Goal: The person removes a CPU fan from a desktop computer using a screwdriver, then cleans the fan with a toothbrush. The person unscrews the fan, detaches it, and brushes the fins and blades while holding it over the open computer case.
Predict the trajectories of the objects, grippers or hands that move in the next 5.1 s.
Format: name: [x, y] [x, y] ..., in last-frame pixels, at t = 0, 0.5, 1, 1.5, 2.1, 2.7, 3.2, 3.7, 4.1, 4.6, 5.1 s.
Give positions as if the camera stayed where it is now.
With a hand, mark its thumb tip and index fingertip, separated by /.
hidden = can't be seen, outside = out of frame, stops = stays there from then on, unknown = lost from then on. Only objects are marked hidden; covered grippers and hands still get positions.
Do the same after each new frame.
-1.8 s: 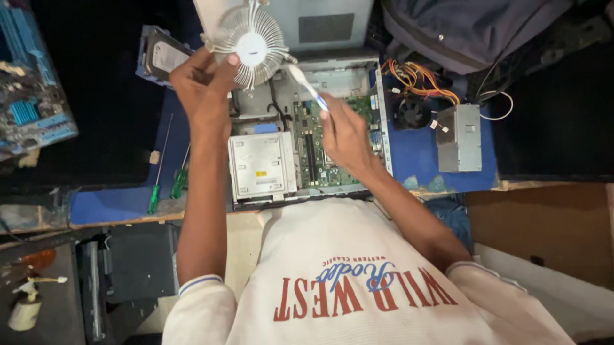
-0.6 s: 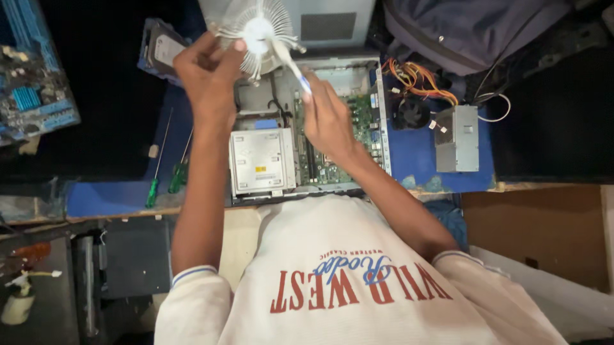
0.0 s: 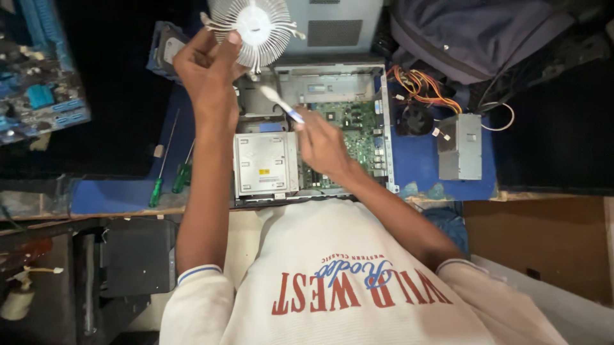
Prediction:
round finned aluminum heatsink: [252, 27] [265, 32] [276, 36] [288, 49] [268, 43] [282, 51] [277, 54] [280, 56] [285, 61] stops
white and blue toothbrush: [288, 109] [307, 110] [309, 100] [310, 95] [313, 115] [308, 96] [323, 106] [329, 108] [326, 106] [327, 110] [331, 113]
left hand: [238, 38]/[235, 27] [252, 39]/[249, 33] [262, 47]/[257, 39] [272, 57]/[271, 46] [256, 51]/[257, 55] [265, 59]/[266, 57] [263, 63]/[262, 52] [268, 62]/[265, 67] [269, 68]/[270, 63] [269, 69]/[269, 67] [274, 66]/[274, 62]
right hand: [301, 117]/[296, 100] [312, 119]/[307, 107] [315, 115]/[313, 100] [319, 117]/[317, 103] [317, 122]/[315, 107] [316, 114]/[315, 99] [327, 114]/[326, 99] [331, 116]/[331, 101] [328, 115]/[327, 101] [331, 119]/[332, 105] [331, 120]/[331, 106]

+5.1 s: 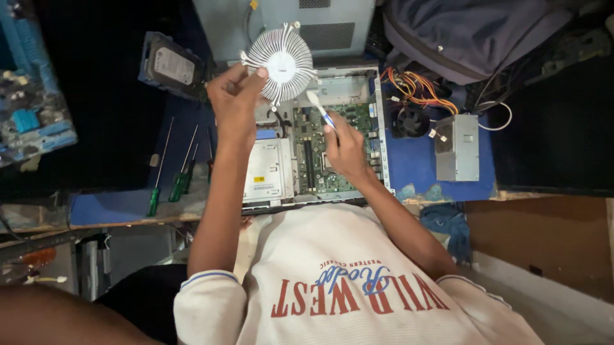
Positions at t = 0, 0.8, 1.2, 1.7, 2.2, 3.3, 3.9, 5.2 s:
round finned aluminum heatsink: [279, 65] [279, 62] [281, 60] [293, 67] [295, 71] [272, 88] [280, 75] [302, 66]
white and blue toothbrush: [326, 117] [320, 126] [317, 122] [320, 117] [324, 111] [342, 135] [335, 137] [330, 134]
left hand: [266, 73]/[266, 68] [268, 71]/[266, 63] [268, 67]/[267, 59] [276, 73]/[274, 60] [280, 79]/[276, 63] [256, 96]/[259, 92] [267, 80]/[267, 77] [282, 75]/[281, 58]
right hand: [327, 124]/[326, 110] [321, 135]/[320, 119] [318, 132]/[318, 115] [322, 124]/[319, 114] [326, 122]/[325, 120] [346, 141]/[330, 152] [340, 147]/[338, 147] [330, 142]/[325, 141]

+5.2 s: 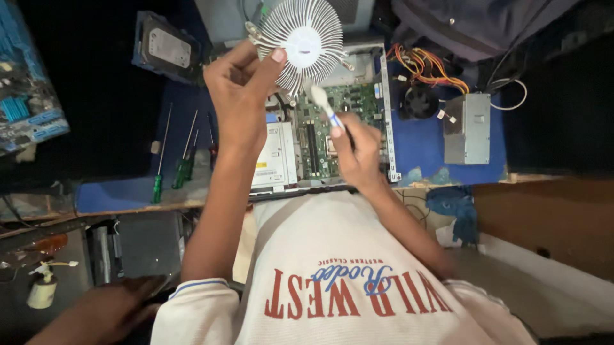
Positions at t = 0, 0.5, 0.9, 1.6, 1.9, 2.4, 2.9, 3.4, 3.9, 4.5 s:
round finned aluminum heatsink: [302, 44] [289, 53] [279, 55] [288, 66] [285, 56] [283, 54] [300, 81] [307, 94] [289, 110] [317, 107]
white and blue toothbrush: [333, 117] [330, 113] [324, 111] [327, 105] [318, 104] [308, 106] [363, 68] [331, 133] [334, 150] [378, 111]
left hand: [281, 54]/[279, 36] [273, 63]/[271, 53] [262, 62]/[264, 58] [272, 71]/[273, 63] [271, 70]/[271, 61] [270, 70]/[261, 81] [278, 88]/[282, 82] [306, 111]/[300, 71] [248, 136]/[312, 58] [328, 150]/[316, 61]
right hand: [334, 126]/[328, 124] [334, 122]/[329, 119] [331, 119]/[328, 115] [338, 117]/[331, 115] [324, 113]/[320, 117] [318, 113]/[312, 119] [339, 91]/[340, 77] [317, 120]/[334, 103] [354, 152]/[333, 127] [354, 133]/[353, 106]

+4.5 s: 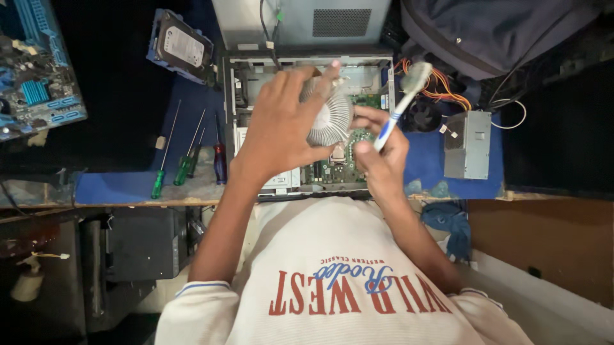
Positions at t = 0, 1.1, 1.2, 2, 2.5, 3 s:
round finned aluminum heatsink: [325, 113] [333, 106] [335, 107] [324, 110] [364, 123] [319, 120]
white and blue toothbrush: [395, 116] [372, 93] [374, 91] [371, 100] [225, 116] [188, 118]
left hand: [332, 156]/[328, 69] [323, 130]/[315, 112] [326, 131]/[318, 114] [317, 134]/[309, 117] [346, 149]/[340, 127] [309, 145]/[303, 129]
right hand: [360, 141]/[360, 114] [333, 119]/[339, 111] [332, 113]/[338, 107] [374, 108]/[356, 113] [252, 146]/[255, 130] [319, 169]/[313, 163]

